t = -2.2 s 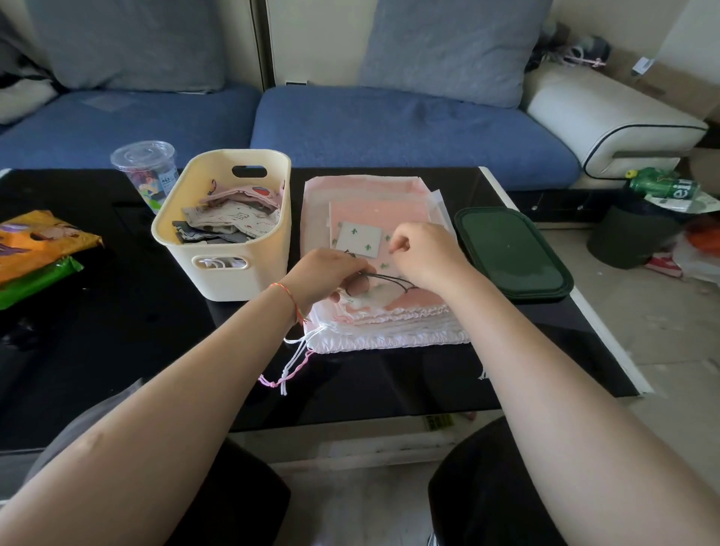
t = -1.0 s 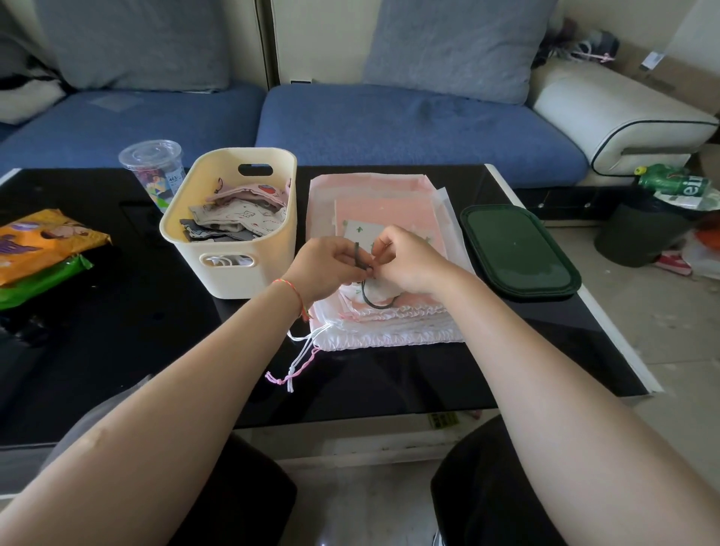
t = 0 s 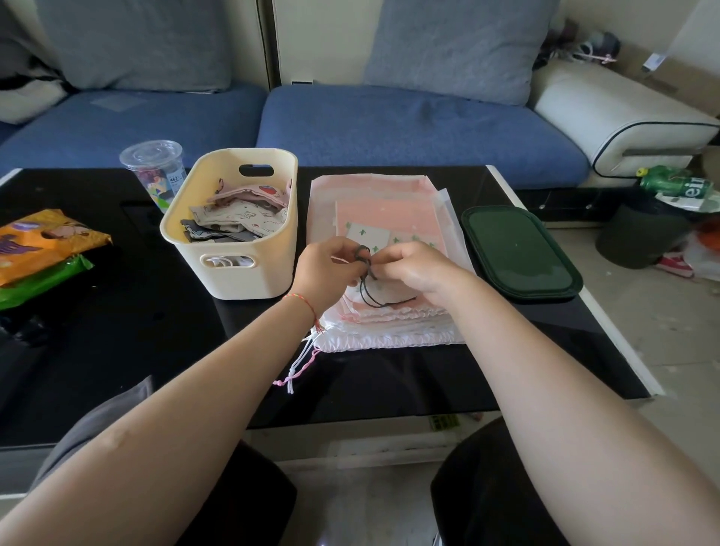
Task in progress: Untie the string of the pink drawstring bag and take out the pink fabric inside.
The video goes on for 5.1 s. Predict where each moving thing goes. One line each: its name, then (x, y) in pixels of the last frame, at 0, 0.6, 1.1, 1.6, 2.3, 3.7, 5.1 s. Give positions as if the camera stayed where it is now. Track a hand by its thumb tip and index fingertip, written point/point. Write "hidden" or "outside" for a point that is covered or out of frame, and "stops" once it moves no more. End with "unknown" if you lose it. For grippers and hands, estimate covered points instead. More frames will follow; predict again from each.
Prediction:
small white drawstring bag with green print: (378, 248) (386, 261) (384, 262) (384, 260) (384, 261) (378, 258) (378, 287)
left hand: (360, 269)/(367, 259) (359, 252)/(362, 264) (344, 257)/(335, 276) (312, 237)/(328, 192) (363, 264)/(363, 277) (382, 276)/(369, 292) (370, 258)/(369, 253)
right hand: (370, 269)/(365, 265) (429, 234)/(426, 244) (402, 236)/(414, 241) (401, 272)/(404, 274) (407, 271)/(407, 275) (381, 245)/(389, 266) (372, 274)/(379, 256)

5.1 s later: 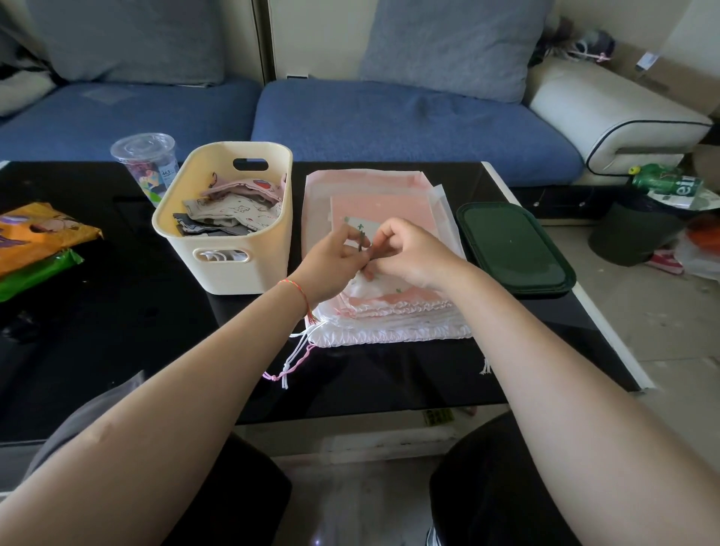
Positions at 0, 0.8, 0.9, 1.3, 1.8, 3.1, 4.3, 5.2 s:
small white drawstring bag with green print: (374, 281) (366, 275) (365, 279) (365, 277) (368, 277) (391, 243) (382, 261) (380, 270)
left hand: (365, 253)/(364, 248) (370, 268)/(367, 269) (368, 268)/(364, 271) (360, 266)/(363, 273) (360, 266)/(364, 272) (368, 262)/(364, 261) (337, 255)/(316, 275) (347, 262)/(350, 244)
right hand: (368, 269)/(375, 251) (377, 263)/(369, 260) (378, 262)/(367, 260) (378, 259)/(374, 250) (371, 264)/(366, 257) (373, 266)/(368, 266) (409, 252)/(414, 262) (398, 250)/(399, 234)

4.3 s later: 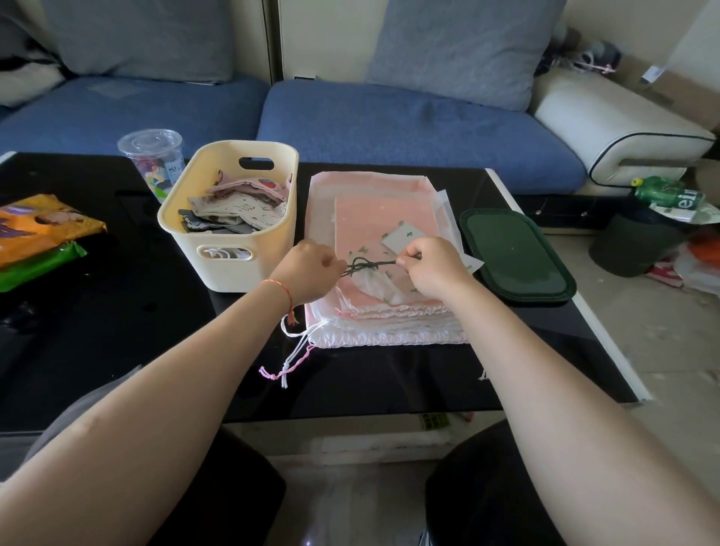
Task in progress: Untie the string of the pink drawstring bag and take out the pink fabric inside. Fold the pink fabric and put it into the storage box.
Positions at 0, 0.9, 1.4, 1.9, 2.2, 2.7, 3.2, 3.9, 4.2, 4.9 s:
small white drawstring bag with green print: (385, 265) (383, 273) (378, 278) (390, 273) (386, 276) (376, 273) (384, 227) (239, 179) (247, 211) (273, 216)
left hand: (340, 257)/(318, 276) (350, 264)/(353, 246) (352, 268)/(349, 271) (391, 286)/(383, 255) (384, 289)/(378, 260) (365, 268)/(364, 246) (367, 207)/(375, 204) (212, 194)/(232, 168) (231, 216)/(238, 208) (280, 211)/(262, 200)
right hand: (411, 256)/(416, 266) (401, 254)/(402, 238) (406, 269)/(435, 278) (411, 251)/(410, 245) (392, 263)/(397, 260) (409, 267)/(393, 250) (398, 221)/(395, 217) (267, 174)/(258, 172) (258, 213)/(260, 201) (280, 194)/(277, 175)

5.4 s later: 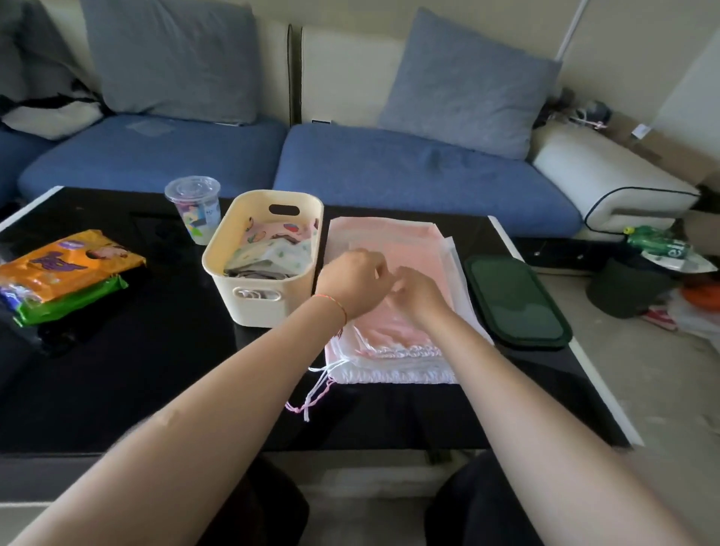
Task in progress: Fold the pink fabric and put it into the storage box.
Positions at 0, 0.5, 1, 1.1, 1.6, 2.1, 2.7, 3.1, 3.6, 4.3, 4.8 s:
pink drawstring bag: (394, 315) (408, 289) (410, 273) (407, 274) (409, 280) (417, 274) (416, 281) (417, 291) (405, 297) (409, 317) (405, 304)
left hand: (384, 264)/(380, 271) (380, 315)/(370, 323) (375, 292)/(358, 320) (377, 287)/(367, 321) (362, 300)/(363, 302) (382, 310)/(377, 321) (353, 305)/(352, 306) (407, 278)/(412, 305) (372, 296)/(354, 314) (394, 259)/(406, 312) (386, 278)/(386, 294)
right hand: (393, 287)/(384, 292) (400, 356)/(400, 340) (410, 307)/(410, 311) (404, 312)/(400, 315) (468, 337)/(459, 340) (465, 300)/(461, 312) (485, 300)/(494, 306) (436, 278)/(440, 292) (452, 295)/(459, 315) (391, 299)/(393, 294) (423, 276)/(422, 281)

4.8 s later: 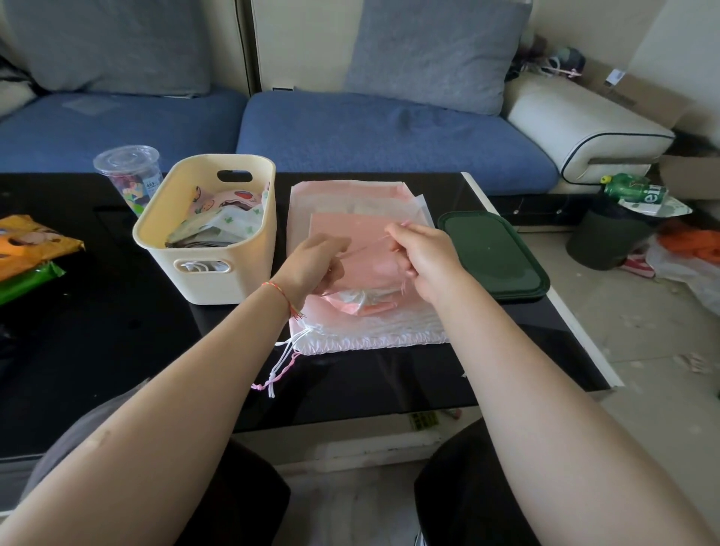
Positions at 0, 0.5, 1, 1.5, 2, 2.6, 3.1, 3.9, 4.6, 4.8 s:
pink drawstring bag: (362, 259) (363, 255) (365, 253) (366, 252) (362, 260) (364, 276) (369, 271) (363, 252) (353, 275) (353, 272)
left hand: (345, 236)/(348, 254) (341, 249)/(340, 267) (339, 246)/(356, 237) (348, 236)/(345, 259) (328, 242)/(329, 263) (361, 242)/(364, 262) (369, 254)/(374, 277) (354, 248)/(360, 257) (351, 271)/(356, 262) (351, 264)/(355, 255)
right hand: (386, 230)/(385, 236) (412, 229)/(404, 230) (400, 213)/(390, 221) (413, 219)/(405, 229) (390, 267)/(425, 275) (366, 240)/(377, 262) (400, 213)/(384, 198) (358, 302)/(355, 312) (365, 278)/(359, 259) (367, 270)/(356, 267)

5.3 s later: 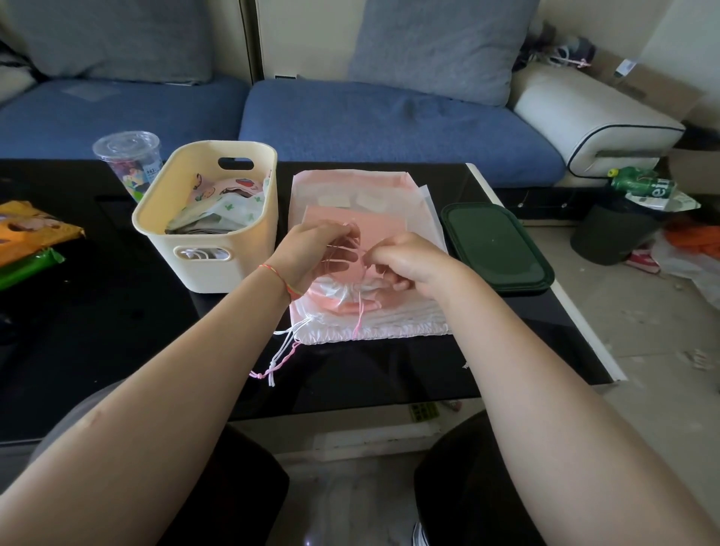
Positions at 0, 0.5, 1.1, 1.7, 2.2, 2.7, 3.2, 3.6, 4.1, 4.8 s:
pink drawstring bag: (360, 253) (360, 251) (364, 229) (369, 238) (381, 228) (374, 234) (375, 233) (371, 239) (378, 226) (371, 236)
left hand: (351, 228)/(360, 236) (337, 231)/(343, 239) (332, 227)/(339, 235) (321, 247)/(319, 243) (352, 260)/(347, 265) (352, 242)/(355, 255) (362, 255)/(360, 272) (361, 251)/(366, 273) (349, 253)/(351, 267) (346, 252)/(349, 250)
right hand: (369, 264)/(365, 268) (397, 231)/(406, 234) (384, 255)/(381, 258) (408, 253)/(403, 261) (385, 247)/(381, 248) (380, 259)/(372, 259) (372, 253)/(379, 264) (379, 213)/(372, 189) (361, 264)/(356, 257) (378, 261)/(377, 259)

